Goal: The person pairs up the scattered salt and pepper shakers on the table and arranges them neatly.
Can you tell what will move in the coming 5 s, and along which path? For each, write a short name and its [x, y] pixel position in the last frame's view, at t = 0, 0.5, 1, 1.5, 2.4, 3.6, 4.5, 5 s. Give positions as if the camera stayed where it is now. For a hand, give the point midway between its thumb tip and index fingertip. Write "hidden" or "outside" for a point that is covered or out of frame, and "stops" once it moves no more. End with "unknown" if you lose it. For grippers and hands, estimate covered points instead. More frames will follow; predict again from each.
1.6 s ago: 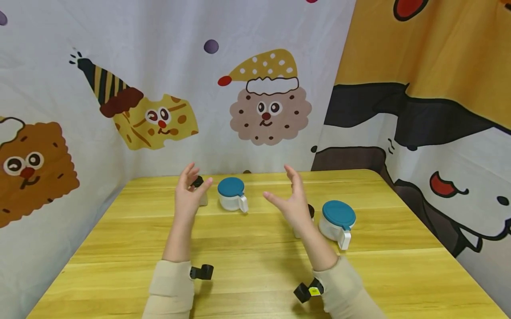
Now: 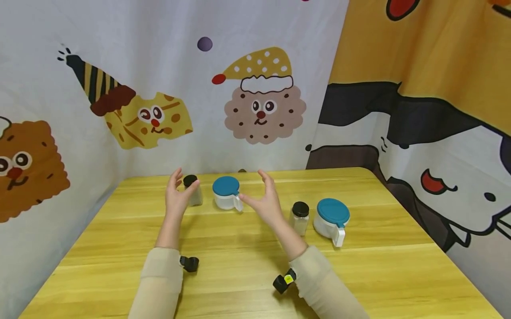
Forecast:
right hand: [250, 181] [246, 182] [242, 185] [236, 185] [231, 186] stops

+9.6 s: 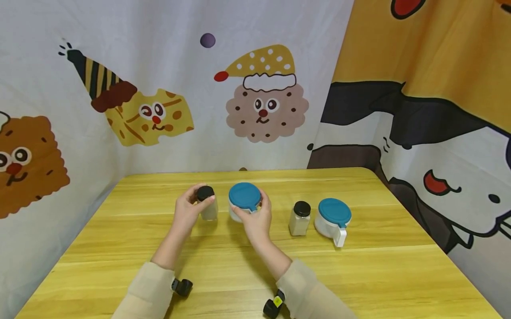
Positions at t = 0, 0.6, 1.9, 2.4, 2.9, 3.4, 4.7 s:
glass shaker with black cap: [208, 203] [207, 207] [210, 215] stops
white seasoning pot with blue lid: [244, 203] [245, 207] [246, 215] [245, 217] [245, 218] stops
left hand: [211, 190] [211, 196] [215, 203] [215, 206] stops
right hand: [246, 197] [246, 202] [247, 210] [247, 213] [246, 214] stops

